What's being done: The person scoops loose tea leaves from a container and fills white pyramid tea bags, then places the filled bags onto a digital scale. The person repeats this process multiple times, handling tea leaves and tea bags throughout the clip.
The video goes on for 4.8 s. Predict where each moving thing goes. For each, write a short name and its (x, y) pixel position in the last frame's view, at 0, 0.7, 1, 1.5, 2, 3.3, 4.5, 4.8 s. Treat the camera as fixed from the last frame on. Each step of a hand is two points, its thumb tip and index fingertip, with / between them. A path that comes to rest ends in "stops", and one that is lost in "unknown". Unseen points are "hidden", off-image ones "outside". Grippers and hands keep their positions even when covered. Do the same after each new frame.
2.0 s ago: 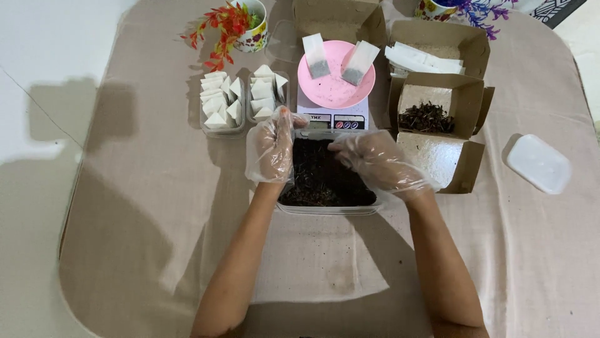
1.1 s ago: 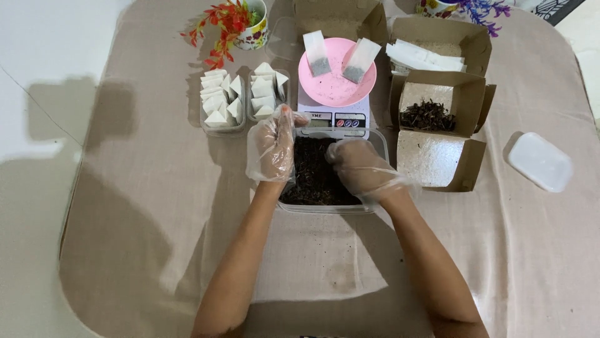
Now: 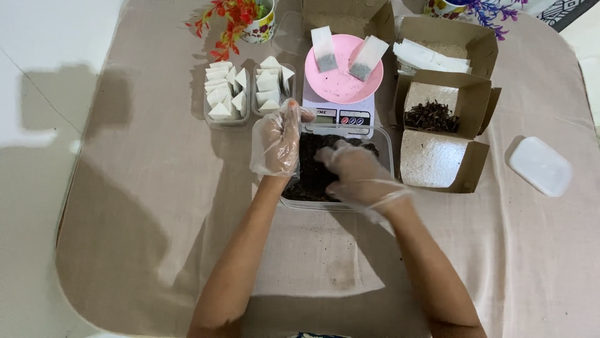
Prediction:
right hand: (329, 187)/(327, 166) (355, 154)/(357, 154) (353, 151)/(352, 147) (351, 153)/(350, 156) (436, 95)/(429, 100) (358, 154)/(361, 154) (348, 160)/(346, 162) (369, 131)/(368, 127)

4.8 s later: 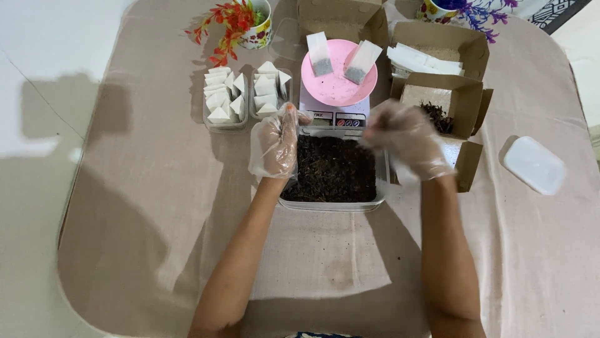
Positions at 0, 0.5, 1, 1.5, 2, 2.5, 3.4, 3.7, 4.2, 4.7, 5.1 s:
right hand: (365, 132)/(364, 128) (444, 98)/(442, 97) (352, 147)/(343, 140) (346, 152)/(346, 153) (355, 159)/(350, 157) (406, 111)/(403, 102) (340, 151)/(339, 150) (343, 154)/(348, 156) (358, 162)/(352, 159) (361, 157)/(354, 156) (340, 150)/(347, 156)

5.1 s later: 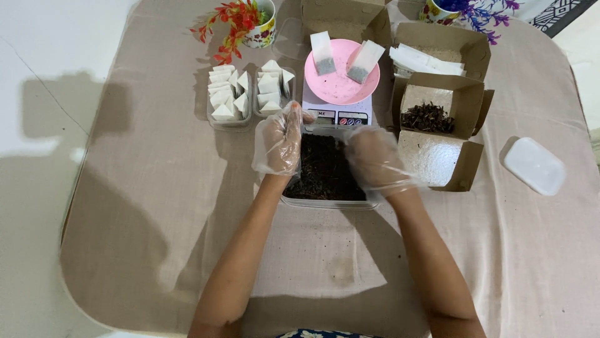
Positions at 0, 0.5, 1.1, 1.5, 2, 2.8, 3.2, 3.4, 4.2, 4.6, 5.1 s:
right hand: (343, 149)/(349, 154) (340, 149)/(347, 149) (336, 176)/(334, 176) (341, 166)/(335, 166) (344, 158)/(337, 161) (436, 110)/(435, 105) (395, 121)/(396, 119) (391, 121)/(399, 120) (392, 125)/(389, 119) (384, 125)/(372, 126) (334, 162)/(340, 158)

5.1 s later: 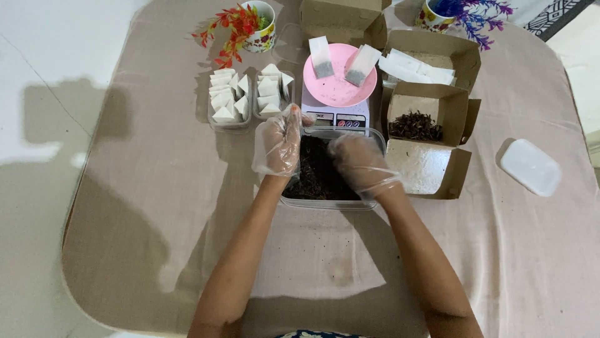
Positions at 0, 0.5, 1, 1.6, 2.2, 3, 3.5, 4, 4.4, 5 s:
right hand: (333, 163)/(339, 160) (347, 155)/(342, 156) (430, 112)/(423, 108) (351, 171)/(341, 168) (330, 178)/(327, 172) (368, 138)/(363, 131) (419, 114)/(414, 110) (322, 154)/(324, 154) (344, 148)/(340, 147) (356, 146)/(348, 145)

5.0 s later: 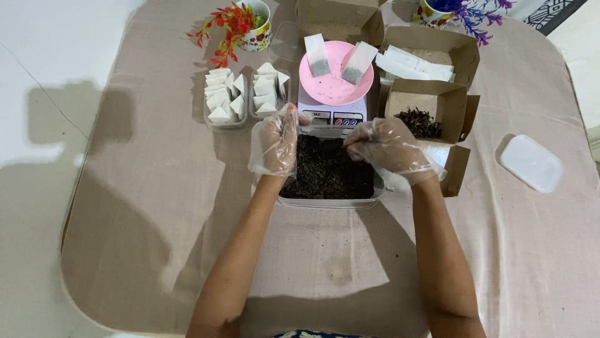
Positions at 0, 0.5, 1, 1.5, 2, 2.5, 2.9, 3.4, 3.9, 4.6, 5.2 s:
left hand: (298, 107)/(313, 122) (297, 106)/(312, 121) (300, 107)/(312, 120) (297, 107)/(311, 120) (297, 108)/(312, 121) (296, 107)/(310, 121) (301, 108)/(308, 129) (326, 117)/(323, 116) (337, 124)/(331, 124) (344, 150)/(352, 147) (365, 153)/(361, 156)
right hand: (352, 145)/(344, 144) (428, 103)/(425, 100) (351, 153)/(351, 144) (341, 155)/(342, 151) (349, 146)/(343, 147) (433, 107)/(425, 104) (421, 114)/(415, 102) (365, 148)/(353, 142) (349, 151)/(340, 156) (347, 134)/(335, 145) (383, 124)/(373, 124)

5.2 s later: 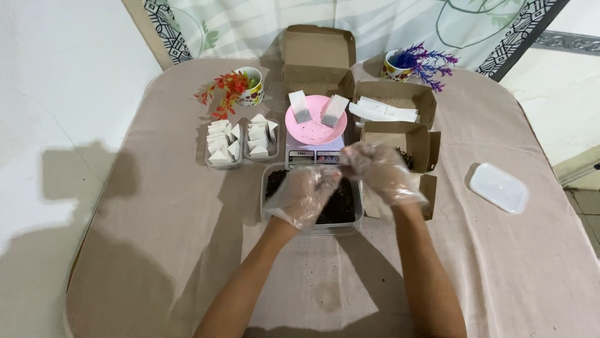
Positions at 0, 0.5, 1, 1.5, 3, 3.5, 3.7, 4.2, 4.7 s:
empty white tea bag: hidden hidden hidden hidden (336, 163) (315, 163) (329, 155) (314, 170) (319, 154)
left hand: (338, 182)/(336, 186) (369, 213)/(363, 220) (321, 161)/(313, 184) (321, 176)/(321, 178) (330, 147)/(322, 146) (305, 139)/(305, 146) (307, 141)/(308, 145) (301, 149)/(296, 149) (265, 151)/(286, 138)
right hand: (348, 157)/(342, 158) (334, 142)/(325, 131) (330, 167)/(331, 173) (351, 146)/(349, 146) (318, 155)/(328, 143) (318, 169)/(321, 160) (328, 156)/(330, 148) (321, 162)/(325, 143) (317, 159)/(324, 139)

